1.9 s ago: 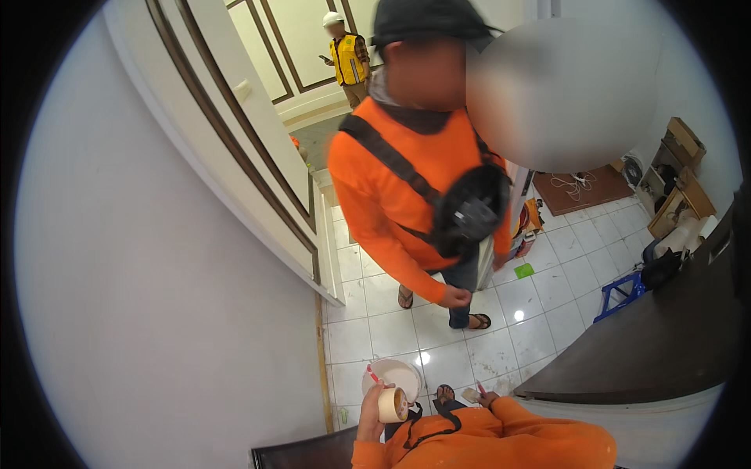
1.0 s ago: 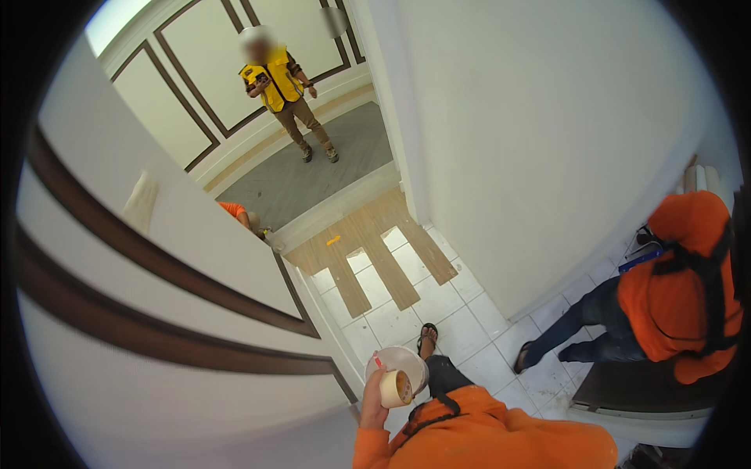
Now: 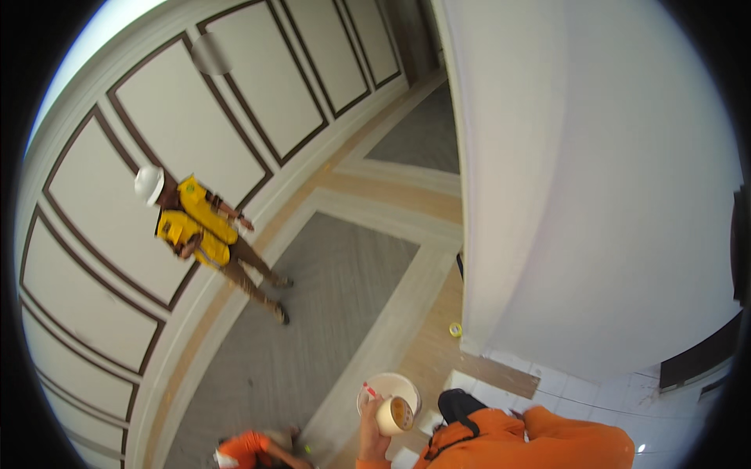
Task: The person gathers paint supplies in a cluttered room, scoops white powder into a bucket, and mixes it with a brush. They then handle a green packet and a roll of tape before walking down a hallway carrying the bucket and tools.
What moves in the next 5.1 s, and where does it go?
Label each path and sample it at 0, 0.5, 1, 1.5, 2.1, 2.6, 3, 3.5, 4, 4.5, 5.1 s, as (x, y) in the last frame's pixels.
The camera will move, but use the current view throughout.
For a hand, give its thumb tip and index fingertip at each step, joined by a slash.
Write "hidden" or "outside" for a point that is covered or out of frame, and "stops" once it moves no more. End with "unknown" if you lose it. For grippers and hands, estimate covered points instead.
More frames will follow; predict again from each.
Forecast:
white paint bucket with red handle: (390, 397) (349, 256) (367, 153) (398, 108) (413, 88) (413, 79) (412, 72) (418, 67) (428, 64) (432, 59) (440, 54)
roll of masking tape: (394, 415) (339, 266) (360, 163) (389, 114) (411, 91) (410, 81) (409, 73) (418, 69) (427, 64) (432, 60) (439, 55)
paintbrush with orange-tipped handle: (485, 301) (434, 210) (390, 142) (396, 115) (419, 86) (428, 82) (415, 68) (421, 65) (429, 61) (434, 58) (442, 53)
red utility knife: (493, 298) (443, 209) (397, 142) (405, 113) (425, 84) (431, 81) (419, 68) (425, 65) (432, 61) (437, 58) (444, 53)
left hand: (374, 397)/(377, 389) (325, 245)/(340, 247) (341, 152)/(370, 157) (379, 104)/(399, 113) (402, 84)/(414, 93) (403, 76)/(411, 81) (405, 69)/(410, 73) (415, 64)/(419, 69) (427, 60)/(431, 64) (432, 56)/(435, 60) (440, 52)/(442, 55)
right hand: (516, 411)/(511, 393) (423, 324)/(423, 312) (395, 148)/(391, 151) (403, 114)/(403, 115) (424, 86)/(423, 87) (428, 83)/(427, 84) (418, 69)/(417, 70) (423, 65)/(422, 67) (431, 61)/(429, 62) (435, 58)/(435, 59) (443, 53)/(443, 54)

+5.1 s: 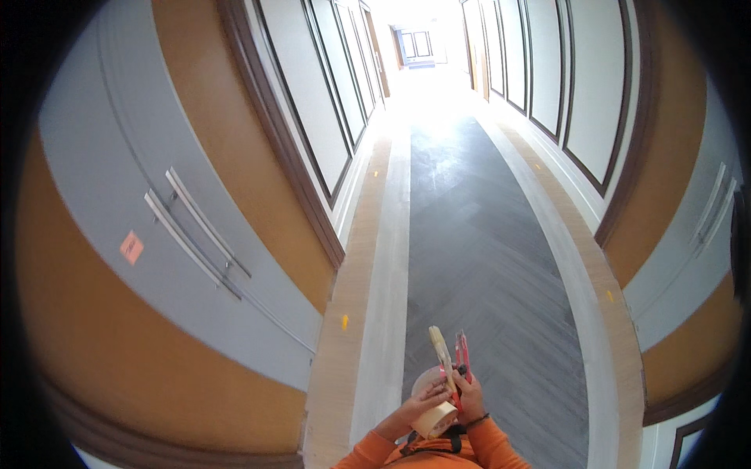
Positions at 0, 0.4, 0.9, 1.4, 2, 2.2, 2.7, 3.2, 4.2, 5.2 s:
white paint bucket with red handle: (437, 393) (429, 256) (404, 170) (409, 130) (392, 106) (395, 104) (404, 90) (401, 83) (410, 71) (411, 67)
roll of masking tape: (435, 419) (420, 277) (405, 178) (398, 135) (395, 108) (394, 104) (401, 92) (402, 89) (403, 77) (406, 68)
paintbrush with orange-tipped handle: (445, 360) (418, 238) (411, 158) (398, 127) (397, 102) (395, 101) (400, 88) (404, 81) (413, 69) (411, 66)
red utility knife: (464, 358) (432, 234) (421, 157) (405, 125) (403, 101) (400, 100) (404, 87) (407, 81) (415, 68) (413, 66)
left hand: (445, 392)/(450, 379) (426, 257)/(429, 255) (409, 165)/(415, 172) (399, 127)/(402, 131) (397, 103)/(401, 108) (396, 99)/(399, 103) (401, 88)/(404, 91) (402, 86)/(405, 88) (400, 75)/(404, 77) (403, 66)/(406, 69)
right hand: (457, 370)/(450, 365) (429, 243)/(426, 245) (416, 161)/(414, 162) (402, 127)/(401, 129) (400, 102)/(399, 105) (398, 100)/(397, 102) (403, 88)/(402, 89) (405, 82)/(405, 82) (414, 69)/(414, 70) (412, 66)/(412, 67)

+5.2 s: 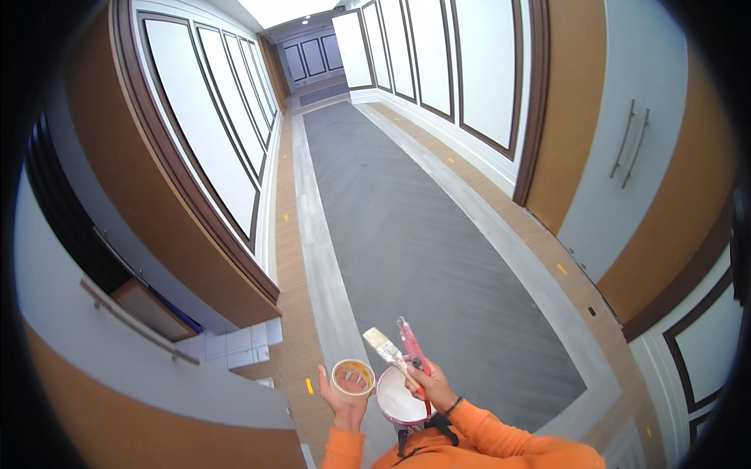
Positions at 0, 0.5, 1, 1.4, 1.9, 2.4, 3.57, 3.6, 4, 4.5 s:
white paint bucket with red handle: (406, 396) (367, 224) (323, 167) (313, 139) (307, 125) (306, 106) (304, 93) (305, 92) (305, 88) (302, 81)
roll of masking tape: (352, 380) (313, 249) (289, 183) (292, 142) (283, 150) (296, 105) (295, 94) (296, 94) (295, 97) (291, 87)
paintbrush with orange-tipped handle: (392, 355) (347, 207) (319, 154) (308, 130) (298, 123) (308, 102) (305, 90) (305, 90) (303, 87) (305, 79)
red utility knife: (413, 346) (361, 205) (328, 153) (315, 130) (304, 121) (312, 100) (308, 89) (308, 89) (305, 86) (307, 78)
left hand: (318, 368)/(351, 364) (293, 242)/(311, 246) (275, 177)/(290, 179) (283, 136)/(293, 139) (274, 148)/(283, 149) (289, 103)/(296, 104) (290, 92)/(296, 94) (291, 92)/(297, 94) (290, 97)/(296, 98) (288, 85)/(291, 88)
right hand: (411, 366)/(404, 359) (355, 211)/(353, 213) (322, 155)/(323, 157) (311, 132)/(311, 134) (301, 123)/(301, 124) (309, 102)/(309, 103) (306, 90)/(306, 91) (306, 90)/(306, 91) (304, 87)/(304, 88) (306, 79)/(306, 79)

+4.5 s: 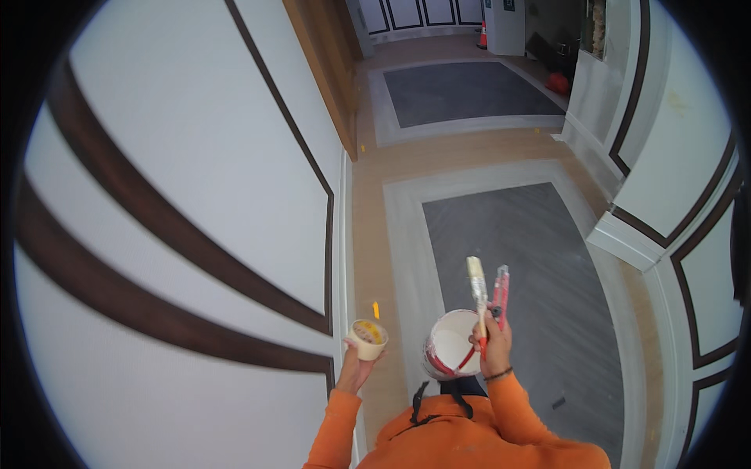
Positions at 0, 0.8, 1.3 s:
white paint bucket with red handle: (458, 345) (406, 124) (390, 119)
roll of masking tape: (368, 339) (390, 199) (355, 189)
paintbrush with orange-tipped handle: (479, 293) (408, 107) (396, 109)
red utility knife: (500, 297) (420, 105) (406, 105)
left hand: (343, 335)/(370, 326) (394, 202)/(383, 194) (335, 190)/(360, 189)
right hand: (490, 308)/(484, 301) (413, 111)/(413, 114) (402, 109)/(401, 112)

